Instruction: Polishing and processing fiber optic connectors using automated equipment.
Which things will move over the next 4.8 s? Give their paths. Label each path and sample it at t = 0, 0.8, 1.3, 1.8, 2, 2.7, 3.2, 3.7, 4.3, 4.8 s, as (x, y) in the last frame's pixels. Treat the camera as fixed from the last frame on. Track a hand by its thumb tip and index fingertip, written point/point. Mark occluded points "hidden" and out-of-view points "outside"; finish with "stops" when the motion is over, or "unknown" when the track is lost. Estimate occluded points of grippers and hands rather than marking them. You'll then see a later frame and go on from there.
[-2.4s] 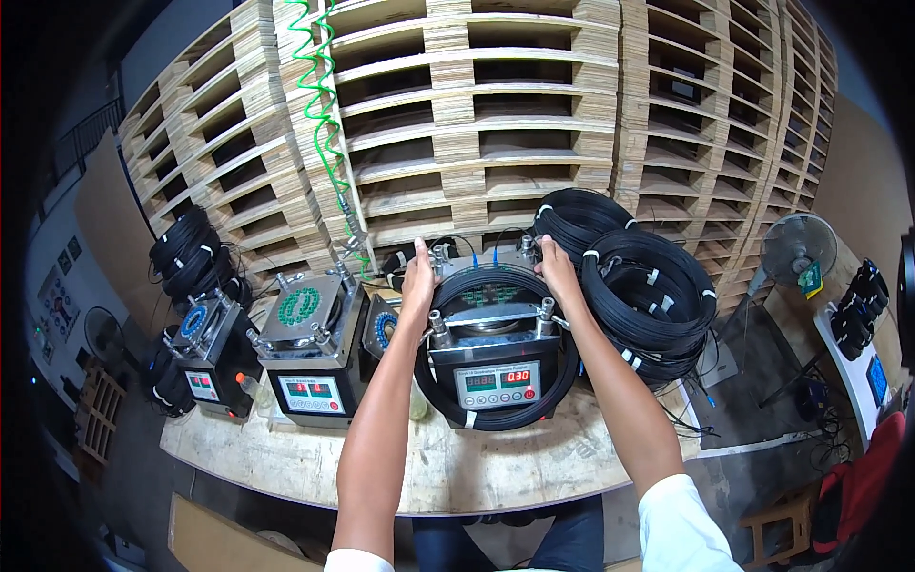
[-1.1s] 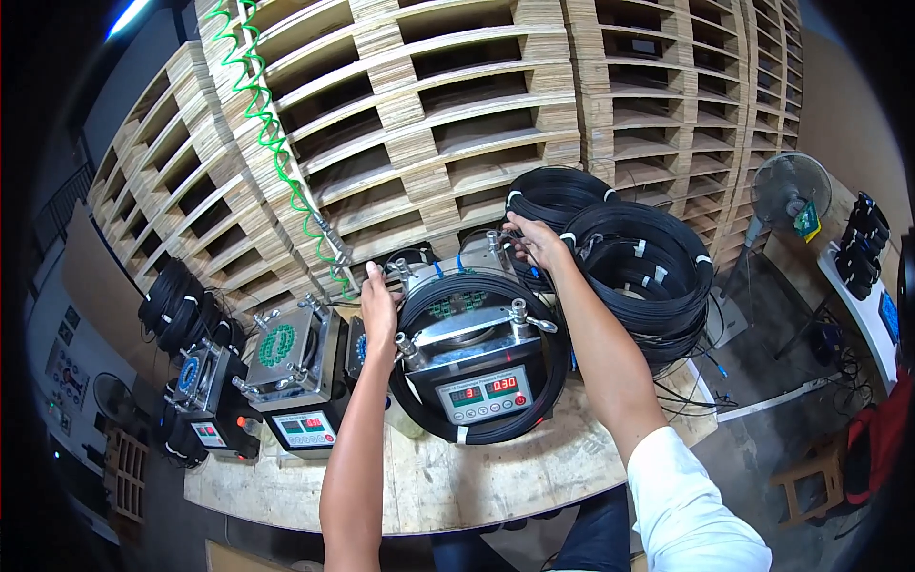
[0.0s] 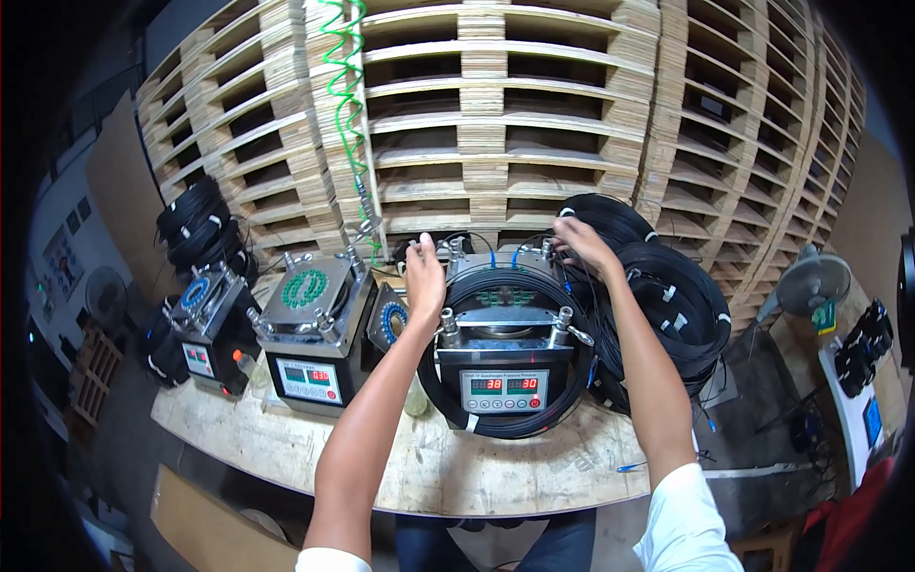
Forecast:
left hand: (421, 237)/(423, 251) (453, 231)/(459, 246) (464, 229)/(469, 238) (442, 225)/(450, 235) (409, 255)/(408, 257) (445, 330)/(440, 328) (479, 331)/(466, 328) (476, 328)/(450, 296) (484, 337)/(444, 298) (485, 336)/(444, 299)
right hand: (553, 223)/(548, 228) (562, 249)/(561, 256) (564, 250)/(561, 254) (558, 250)/(564, 250) (562, 248)/(568, 246) (568, 249)/(569, 249) (600, 261)/(603, 259) (579, 337)/(594, 324) (556, 352)/(566, 348) (514, 281)/(524, 274)

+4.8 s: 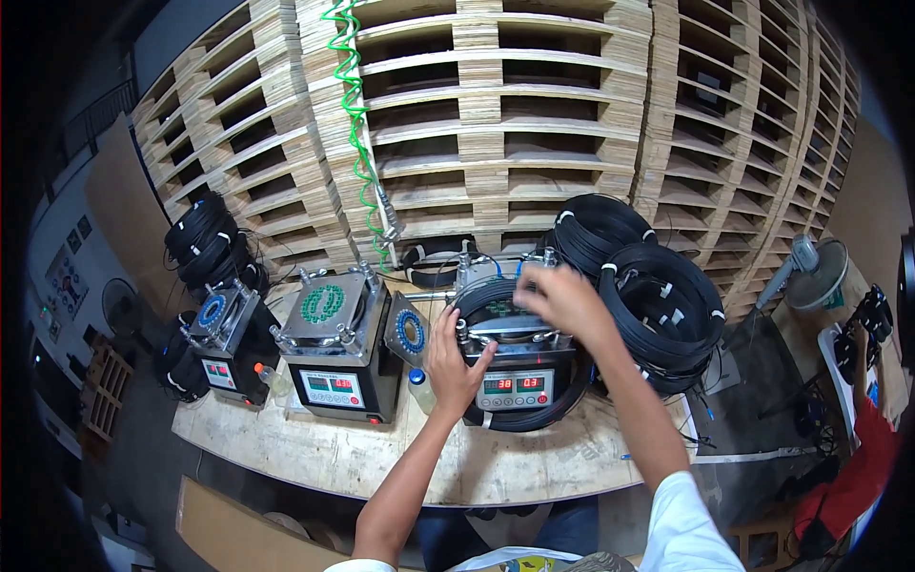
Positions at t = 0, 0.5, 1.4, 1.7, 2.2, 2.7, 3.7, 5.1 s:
black fiber cable coil with blue connectors: (518, 353) (518, 353) (509, 353) (515, 353) (515, 352) (517, 354) (516, 354) (516, 496)
left hand: (495, 342)/(456, 310) (494, 343)/(458, 309) (501, 260)/(499, 253) (500, 274)/(498, 269) (510, 255)/(509, 250) (488, 254)/(505, 255) (497, 297)/(472, 251) (493, 443)/(491, 438)
right hand: (519, 292)/(528, 284) (529, 275)/(521, 269) (535, 275)/(534, 266) (537, 279)/(538, 271) (534, 276)/(536, 265) (539, 272)/(543, 267) (550, 259)/(555, 246) (541, 436)/(544, 423)

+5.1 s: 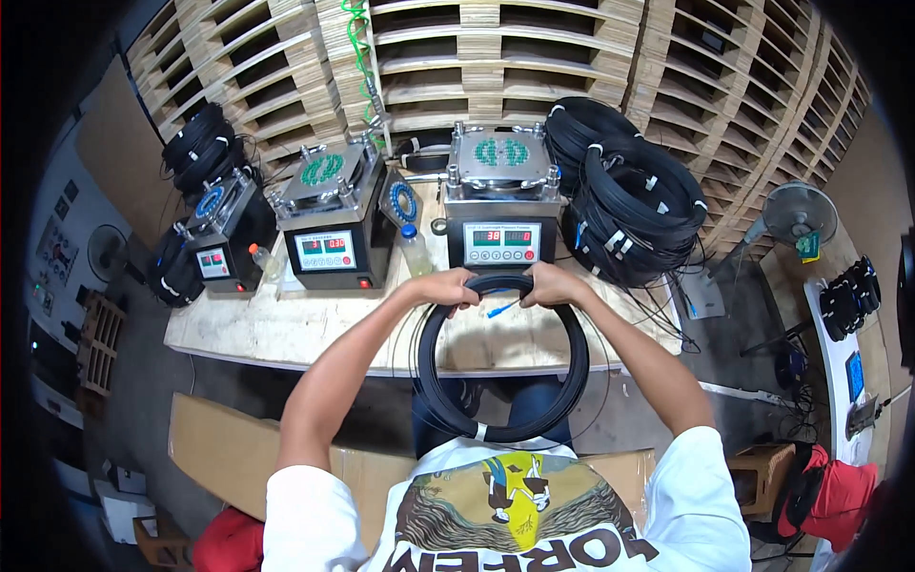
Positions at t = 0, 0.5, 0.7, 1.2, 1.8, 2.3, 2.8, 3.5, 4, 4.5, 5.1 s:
black fiber cable coil with blue connectors: (502, 357) (499, 379) (492, 376) (496, 359) stops
square metal polishing fixture plate with green holders: (502, 153) (502, 153) (502, 153) (502, 153) (502, 153) (503, 150) (487, 114) (460, 115) stops
left hand: (480, 299)/(477, 297) (476, 341)/(475, 320) (470, 335)/(463, 313) (473, 321)/(454, 301) (434, 185)/(439, 184) (463, 159)/(465, 154) (458, 153)/(459, 145) (455, 154)/(448, 173) (454, 155)/(441, 175) (406, 135)/(414, 121) (395, 92)/(395, 87)
right hand: (527, 301)/(529, 291) (522, 336)/(525, 320) (525, 336)/(536, 320) (520, 317)/(553, 304) (570, 198)/(570, 212) (529, 146)/(536, 156) (510, 91)/(520, 106) (483, 86)/(480, 92) (483, 88)/(482, 93) (490, 91)/(488, 93) (515, 95)/(512, 100)

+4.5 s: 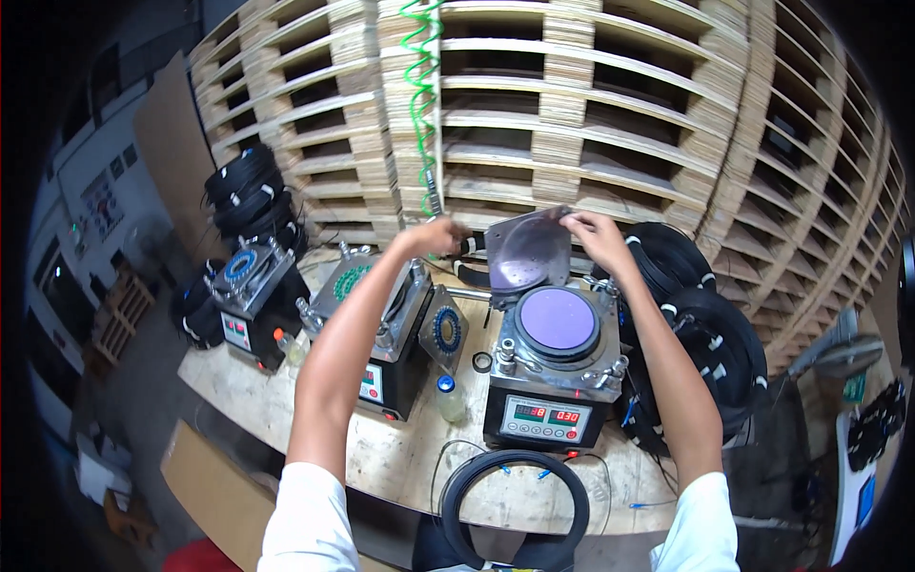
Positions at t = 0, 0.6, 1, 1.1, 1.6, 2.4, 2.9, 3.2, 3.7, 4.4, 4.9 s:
metal air blow gun on green coiled hose: (435, 204) (448, 210) (468, 191) (493, 203) (622, 321) (602, 344) (643, 343) (597, 330) (596, 268) (672, 292) (682, 347)
left hand: (463, 252)/(474, 232) (458, 186)/(460, 179) (452, 134)/(467, 140) (475, 135)/(493, 144) (503, 246)/(504, 233) (503, 291)/(504, 284) (503, 291)/(505, 283) (505, 293)/(503, 282) (507, 293)/(506, 286) (556, 305)/(545, 272) (560, 342)/(581, 335)
right hand: (567, 222)/(564, 221) (597, 237)/(591, 240) (526, 212)/(527, 195) (495, 213)/(492, 196) (592, 301)/(584, 296) (585, 333)/(576, 340) (628, 323)/(619, 327) (580, 315)/(571, 320) (591, 240)/(582, 244) (660, 271)/(652, 276) (662, 332)/(653, 337)

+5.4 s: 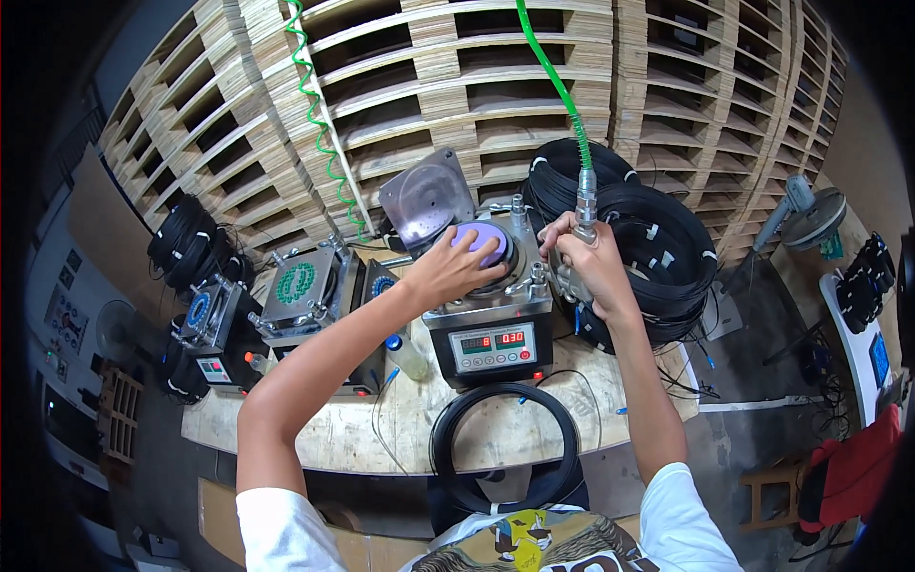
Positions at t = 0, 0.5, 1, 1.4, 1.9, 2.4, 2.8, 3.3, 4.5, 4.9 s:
metal air blow gun on green coiled hose: (579, 246) (518, 259) (479, 246) (504, 228) (528, 225) (541, 217) (541, 209) (539, 212) (339, 177) (343, 208)
round purple polishing pad: (480, 246) (458, 234) (441, 223) (444, 227) (456, 231) (471, 253) (476, 250) (470, 249) (461, 252) (461, 252)
left hand: (479, 275)/(504, 259) (450, 264)/(448, 221) (449, 260)/(441, 222) (454, 262)/(446, 222) (458, 264)/(459, 227) (463, 284)/(468, 256) (470, 276)/(476, 258) (473, 254)/(477, 241) (341, 146)/(338, 149) (343, 180)/(342, 177)
right hand: (557, 242)/(551, 248) (503, 259)/(497, 266) (495, 234)/(490, 239) (522, 213)/(515, 218) (544, 214)/(535, 219) (550, 201)/(544, 205) (546, 199)/(541, 202) (536, 200)/(529, 199) (527, 226)/(519, 223) (528, 228)/(518, 223)

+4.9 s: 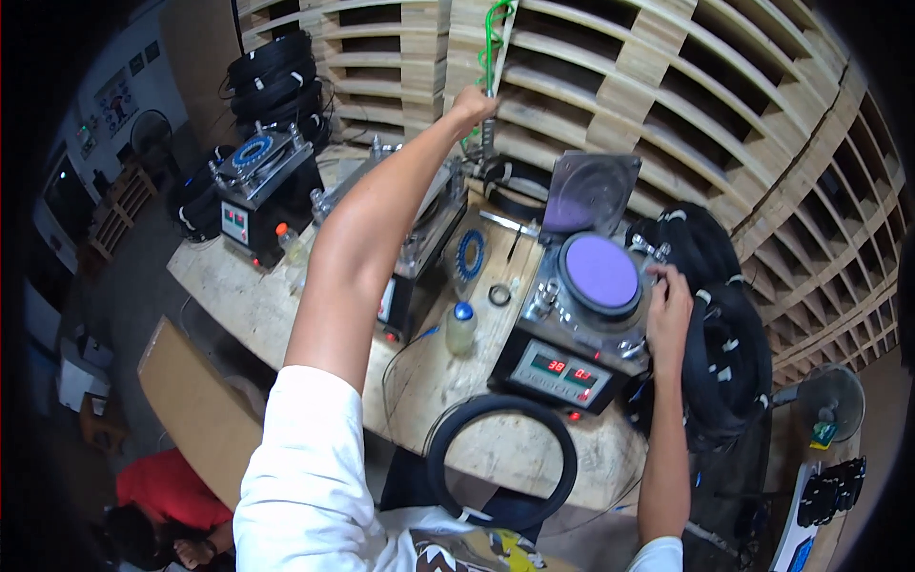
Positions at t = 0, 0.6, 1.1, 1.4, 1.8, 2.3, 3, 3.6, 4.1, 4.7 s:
clear plastic bottle with blue cap: (460, 329) (458, 318) (554, 319) (644, 278) (656, 288) (614, 236) (611, 236) (650, 256) (641, 262) (472, 308)
left hand: (492, 105)/(489, 101) (464, 332)/(470, 292) (550, 325)/(552, 264) (565, 203)/(555, 176) (554, 217)/(550, 198) (553, 218)/(552, 207) (553, 218)/(551, 210) (554, 216)/(550, 199) (643, 261)/(626, 201) (481, 309)/(460, 277)
right hand: (660, 283)/(653, 271) (662, 273)/(653, 265) (573, 334)/(584, 287) (631, 312)/(652, 265) (668, 314)/(670, 267) (640, 255)/(624, 221) (638, 251)/(624, 225) (657, 280)/(666, 248) (634, 280)/(639, 244) (665, 301)/(659, 278)

